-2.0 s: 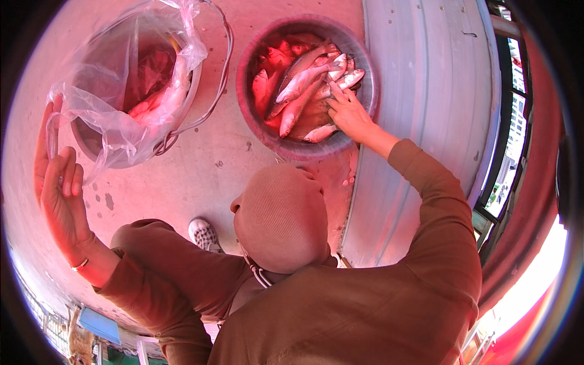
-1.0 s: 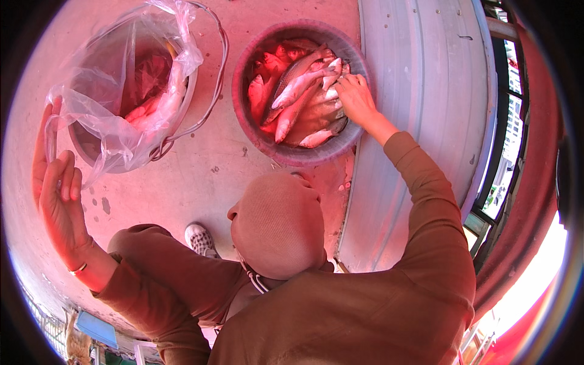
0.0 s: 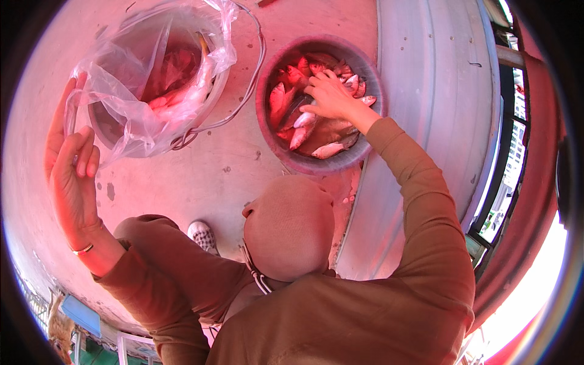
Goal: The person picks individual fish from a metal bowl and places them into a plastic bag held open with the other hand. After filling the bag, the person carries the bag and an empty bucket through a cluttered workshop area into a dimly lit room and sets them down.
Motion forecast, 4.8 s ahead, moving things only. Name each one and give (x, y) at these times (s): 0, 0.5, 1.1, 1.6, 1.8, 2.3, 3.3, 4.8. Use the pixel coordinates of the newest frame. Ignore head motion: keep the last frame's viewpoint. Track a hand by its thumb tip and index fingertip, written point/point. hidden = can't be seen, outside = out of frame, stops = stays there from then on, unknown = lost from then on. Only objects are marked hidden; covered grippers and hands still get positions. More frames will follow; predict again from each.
clear plastic bag: (155, 87) (154, 81) (154, 86) (149, 85) (150, 81) (149, 81) (133, 91) (152, 81)
long dark-backed fish: (303, 99) (312, 121) stops
long pale fish: (308, 116) (322, 102) stops
small silver fish: hidden hidden (304, 70) (305, 70) (309, 77) (321, 68) (162, 78) (168, 79)
right hand: (306, 106)/(307, 89) (335, 135)/(330, 119) (294, 85)/(300, 69) (301, 83)/(307, 73) (305, 70)/(305, 67) (322, 65)/(319, 62) (164, 57)/(157, 50) (314, 81)/(316, 71)

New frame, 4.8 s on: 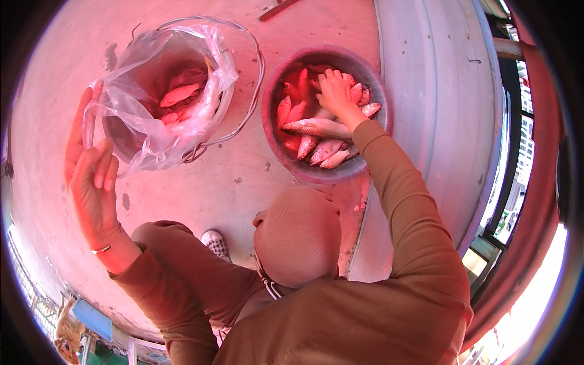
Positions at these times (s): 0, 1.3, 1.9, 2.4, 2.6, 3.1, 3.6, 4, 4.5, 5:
clear plastic bag: (162, 100) (158, 105) (160, 102) (160, 102) (161, 100) (161, 101) (154, 104) (146, 117) (152, 109) (150, 107)
plump silver fish: hidden hidden hidden (315, 79) (311, 82) (322, 73) (331, 61) (176, 45) (177, 98) (177, 98)
left hand: (96, 137)/(91, 96) (100, 144)/(93, 103) (98, 139)/(93, 99) (100, 139)/(92, 99) (101, 140)/(93, 100) (100, 143)/(91, 101) (102, 149)/(93, 104) (94, 154)/(85, 103) (97, 152)/(87, 102) (90, 153)/(88, 97)
right hand: (320, 92)/(322, 81) (331, 85)/(330, 84) (338, 74)/(334, 67) (319, 89)/(326, 74) (314, 93)/(317, 73) (317, 73)/(311, 71) (325, 53)/(317, 48) (180, 67)/(174, 54) (173, 68)/(165, 66) (188, 92)/(179, 91)

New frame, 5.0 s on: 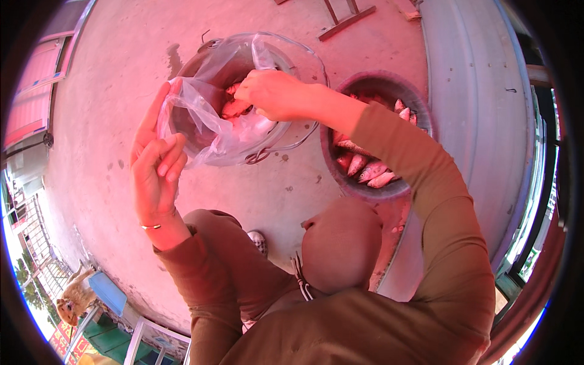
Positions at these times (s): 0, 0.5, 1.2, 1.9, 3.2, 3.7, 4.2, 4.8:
clear plastic bag: (224, 108) (231, 103) (242, 106) stops
right hand: (256, 100)/(248, 97) (310, 88)/(313, 89) (376, 112)/(377, 106) (377, 109)/(379, 102) (384, 98)/(379, 91) (384, 122)/(382, 115) (403, 113)/(404, 110) (398, 121)/(393, 109)

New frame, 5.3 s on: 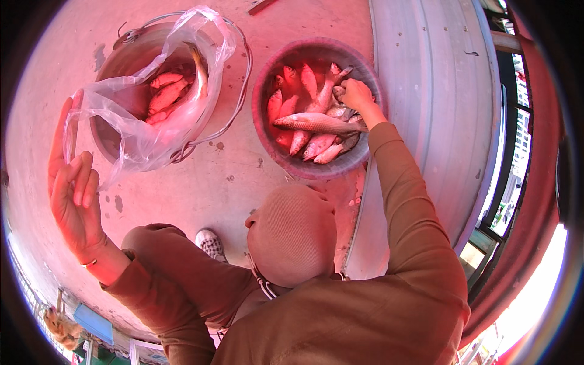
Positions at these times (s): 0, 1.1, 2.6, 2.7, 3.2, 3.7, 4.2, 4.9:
clear plastic bag: (153, 97) (152, 98) (149, 100) (147, 100) (133, 110) (130, 106) (156, 92) (162, 91)
slim silver fish: hidden (302, 83) (307, 78) (313, 75) (170, 80) (169, 96) stops
left hand: (76, 155)/(71, 110) (76, 158)/(74, 113) (77, 158)/(71, 112) (79, 164)/(73, 119) (83, 173)/(74, 112) (78, 181)/(70, 119) (76, 172)/(69, 116) (81, 156)/(75, 105)
right hand: (340, 94)/(343, 86) (303, 83)/(306, 68) (309, 78)/(301, 78) (312, 75)/(304, 75) (155, 90)/(172, 82) (225, 36)/(215, 29) (351, 70)/(353, 72) (330, 83)/(334, 78)

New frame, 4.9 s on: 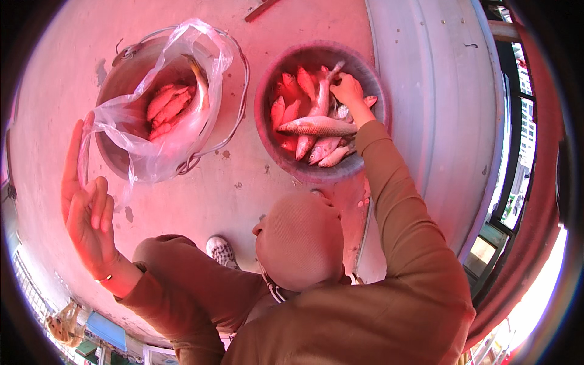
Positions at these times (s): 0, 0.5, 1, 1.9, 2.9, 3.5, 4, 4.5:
clear plastic bag: (162, 108) (162, 114) (164, 114) (166, 115) (166, 114) (150, 117) stops
gray-backed silver fish: hidden hidden hidden (349, 146) (359, 135) (307, 85) (303, 84) (316, 78)
left hand: (88, 176)/(78, 126) (90, 173)/(81, 123) (88, 175)/(77, 126) (88, 175)/(80, 130) (91, 172)/(80, 124) (94, 184)/(87, 136) stops
right hand: (332, 85)/(335, 79) (318, 83)/(317, 76) (348, 101)/(349, 98) (351, 159)/(347, 145) (359, 142)/(357, 142) (328, 80)/(334, 78) (303, 96)/(296, 88) (308, 80)/(306, 76)

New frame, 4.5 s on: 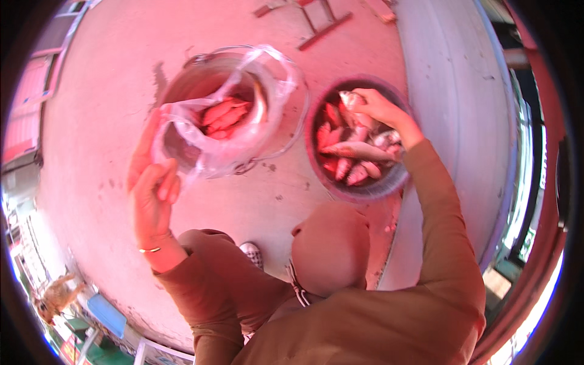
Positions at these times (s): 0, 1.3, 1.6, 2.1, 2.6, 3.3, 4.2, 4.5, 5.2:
clear plastic bag: (225, 117) (204, 132) (199, 135) (192, 136) (195, 132) (203, 126) (236, 116) stops
long dark-backed fish: (356, 151) (356, 151) (356, 151) (356, 151) (356, 151) (356, 151) (356, 151) (357, 147) (350, 118)
gray-backed silver fish: (357, 108) (216, 121) (219, 123) (225, 128) (223, 127) (229, 123) (243, 119) stops
left hand: (168, 162)/(159, 119) (177, 197)/(165, 135) (175, 197)/(163, 137) (168, 197)/(155, 140) (168, 197)/(158, 138) (173, 187)/(160, 132) (161, 157)/(151, 121) (165, 153)/(153, 119) (167, 153)/(157, 117)
right hand: (350, 109)/(348, 105) (232, 114)/(227, 113) (227, 122)/(222, 118) (241, 133)/(239, 129) (233, 136)/(232, 129) (232, 115)/(228, 112) (362, 181)/(360, 167) (361, 172)/(359, 163) (351, 147)/(352, 127)

